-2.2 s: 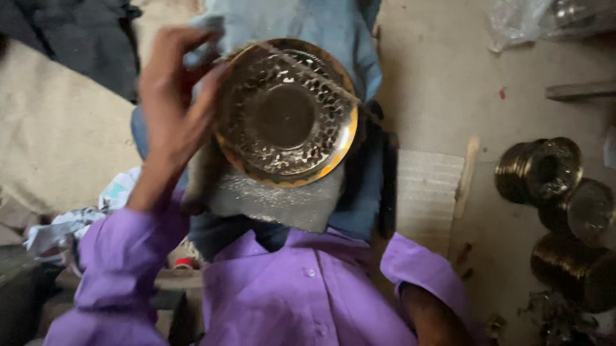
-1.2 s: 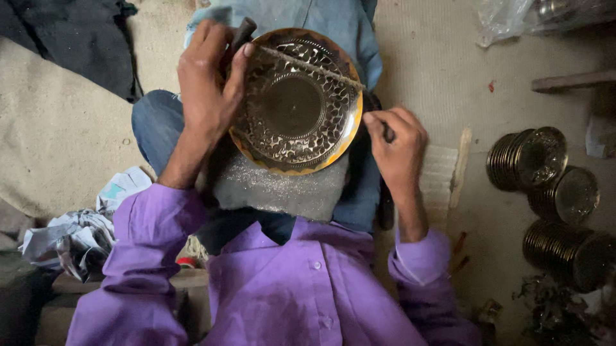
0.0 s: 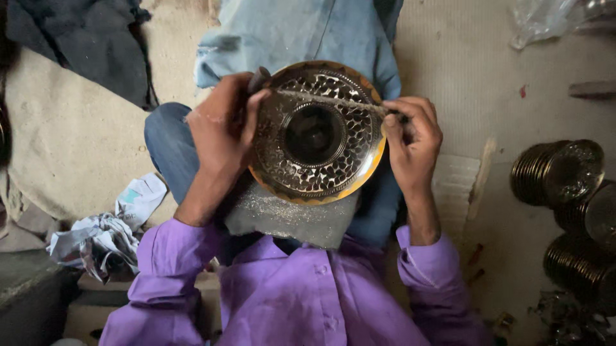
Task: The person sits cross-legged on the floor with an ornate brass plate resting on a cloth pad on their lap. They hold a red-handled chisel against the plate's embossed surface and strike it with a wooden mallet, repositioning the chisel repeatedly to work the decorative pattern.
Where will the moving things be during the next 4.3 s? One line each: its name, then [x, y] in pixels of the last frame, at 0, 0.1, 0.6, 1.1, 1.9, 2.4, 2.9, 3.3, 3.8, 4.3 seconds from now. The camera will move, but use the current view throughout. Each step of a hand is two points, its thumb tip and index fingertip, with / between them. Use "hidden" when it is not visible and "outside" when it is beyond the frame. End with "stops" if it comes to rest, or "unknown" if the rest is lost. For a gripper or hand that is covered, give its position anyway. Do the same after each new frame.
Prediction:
red-handled chisel: [255, 85] [247, 79] [292, 123] [296, 139] [301, 144] [305, 143] [304, 143] [304, 143] [301, 141] [299, 141]
dark wooden mallet: [407, 216] [407, 216] [407, 216] [407, 216] [492, 146] [401, 133] [374, 139] [408, 141] [372, 138] [404, 138]
left hand: [263, 90]/[251, 80] [254, 90]/[244, 70] [303, 138]/[300, 113] [297, 158]/[302, 118] [280, 161]/[307, 121] [277, 160]/[309, 121] [298, 155]/[310, 119] [303, 159]/[308, 118] [294, 155]/[302, 113] [288, 155]/[302, 113]
right hand: [387, 115]/[389, 105] [392, 125]/[399, 109] [371, 168]/[385, 145] [401, 182]/[419, 160] [427, 202]/[446, 178] [392, 186]/[433, 135] [400, 178]/[420, 143] [401, 179]/[418, 127] [404, 174]/[406, 125] [397, 173]/[413, 116]

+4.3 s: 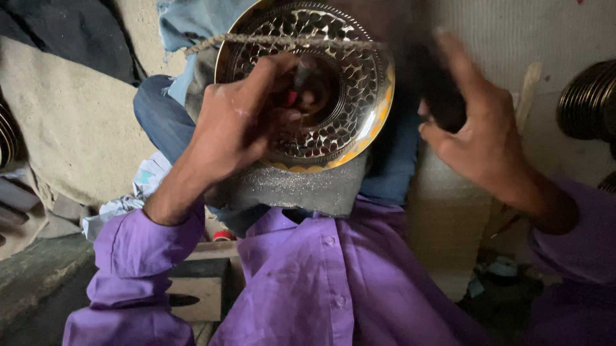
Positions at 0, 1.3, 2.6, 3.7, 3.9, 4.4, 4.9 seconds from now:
red-handled chisel: [294, 94] [293, 96] [303, 98] [314, 108] stops
dark wooden mallet: [422, 67] [378, 70] [467, 96] [537, 30] [409, 42] [378, 77] [422, 40]
left hand: [284, 114]/[290, 57] [285, 118]/[295, 66] [317, 117]/[304, 63] [317, 122]/[312, 80] [316, 123]/[315, 81] [318, 121]/[317, 77] [320, 122]/[319, 78]
right hand: [421, 120]/[438, 37] [436, 101]/[440, 29] [399, 139]/[426, 132] [448, 98]/[485, 36] [435, 109]/[447, 13] [444, 124]/[406, 55] [435, 112]/[444, 8]

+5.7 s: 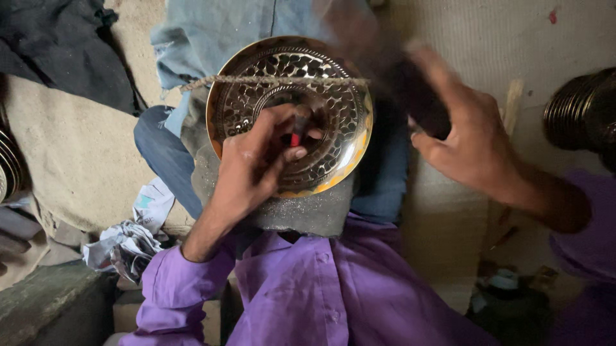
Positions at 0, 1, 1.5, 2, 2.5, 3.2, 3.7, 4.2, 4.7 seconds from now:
red-handled chisel: [296, 136] [305, 135] [336, 181] stops
dark wooden mallet: [390, 69] [456, 125] [472, 190] [528, 250] [419, 186] [467, 185] [420, 184] [476, 181] [426, 178]
left hand: [300, 148]/[298, 110] [306, 153]/[315, 110] [324, 199]/[363, 172] [327, 202]/[368, 175] [328, 201]/[370, 174] [327, 199]/[369, 177] [326, 196]/[369, 176] [325, 196]/[369, 177] [329, 196]/[372, 173]
right hand: [411, 129]/[417, 40] [394, 165]/[421, 150] [408, 214]/[445, 201] [437, 221]/[487, 216] [419, 214]/[440, 196] [425, 211]/[451, 191] [432, 210]/[443, 191] [431, 204]/[453, 192] [434, 204]/[451, 179]

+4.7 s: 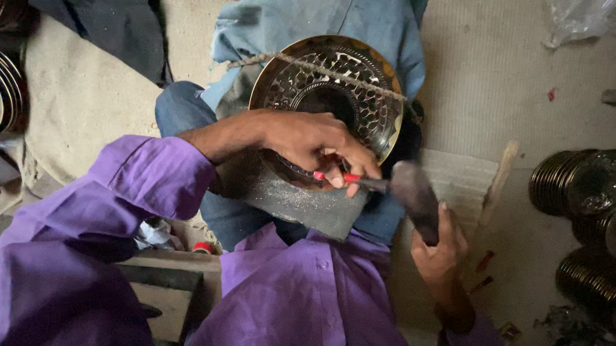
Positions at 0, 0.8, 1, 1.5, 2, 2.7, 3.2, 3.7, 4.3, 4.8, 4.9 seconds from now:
red-handled chisel: [352, 179] [351, 147] [354, 152] [357, 166] [356, 164] [355, 166] [354, 167] [353, 168] [353, 157] [349, 152] [349, 153]
dark wooden mallet: [417, 201] [455, 206] [454, 187] [511, 229] [422, 176] [473, 172] [419, 172] [478, 174] [444, 170] [532, 179] [527, 193]
left hand: [339, 190]/[383, 177] [340, 154]/[371, 127] [343, 159]/[378, 139] [339, 172]/[382, 158] [338, 172]/[383, 158] [333, 175]/[381, 164] [333, 171]/[384, 162] [338, 176]/[382, 162] [333, 162]/[377, 147] [338, 158]/[370, 137] [337, 158]/[370, 137]
right hand: [419, 227]/[441, 205] [395, 207]/[410, 207] [401, 211]/[427, 203] [440, 219]/[501, 215] [420, 213]/[449, 191] [417, 205]/[459, 179] [419, 202]/[444, 175] [417, 201]/[451, 174] [421, 204]/[458, 173] [452, 196]/[532, 177] [455, 201]/[548, 183]

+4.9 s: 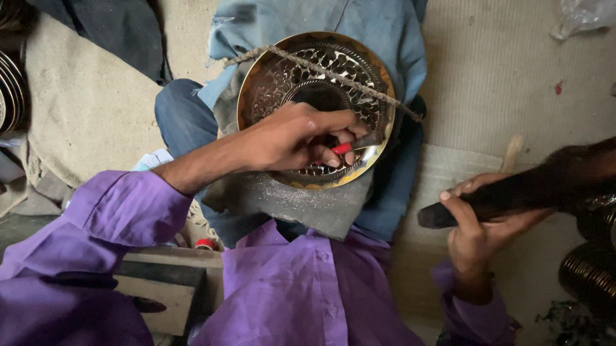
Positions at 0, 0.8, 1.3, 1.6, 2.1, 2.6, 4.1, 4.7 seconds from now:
red-handled chisel: [344, 148] [334, 132] [336, 143] [300, 105] [306, 110] [283, 97] [312, 133] [316, 134]
dark wooden mallet: [525, 187] [454, 170] [458, 141] [475, 184] [415, 208] [422, 208] [519, 120] [416, 103]
left hand: [332, 154]/[365, 132] [325, 145]/[348, 109] [316, 148]/[356, 123] [305, 118]/[305, 87] [314, 118]/[308, 89] [300, 107]/[278, 69] [292, 152]/[320, 113] [305, 149]/[323, 112]
right hand: [452, 196]/[546, 177] [394, 178]/[430, 170] [412, 185]/[461, 157] [419, 184]/[448, 176] [427, 209]/[424, 171] [295, 252]/[301, 187] [437, 167]/[462, 147] [426, 164]/[461, 95]

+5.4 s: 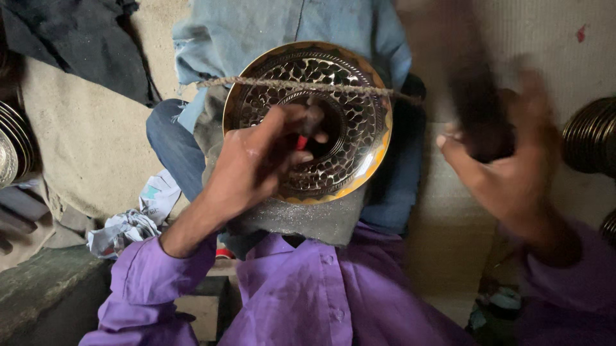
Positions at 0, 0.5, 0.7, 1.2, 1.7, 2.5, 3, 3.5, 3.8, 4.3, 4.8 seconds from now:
red-handled chisel: [303, 138] [303, 139] [303, 139] [304, 139] [305, 140] [305, 142] [315, 130] [331, 140] [337, 141] stops
dark wooden mallet: [467, 82] [382, 112] [380, 113] [427, 79] [380, 115] [381, 117] [493, 144] [518, 118] [484, 101] [407, 109] [453, 98]
left hand: [290, 154]/[309, 117] [291, 151]/[308, 116] [285, 153]/[309, 114] [290, 154]/[313, 115] [297, 150]/[310, 115] [298, 151]/[312, 116] [322, 147]/[323, 99] [337, 157]/[338, 115] [334, 153]/[348, 113] stops
right hand: [446, 139]/[499, 76] [432, 151]/[423, 93] [433, 153]/[422, 96] [422, 157]/[450, 71] [429, 156]/[421, 93] [431, 154]/[415, 98] [412, 166]/[446, 152] [440, 174]/[477, 153] [440, 163]/[485, 119] [456, 154]/[453, 107] [434, 153]/[450, 104]

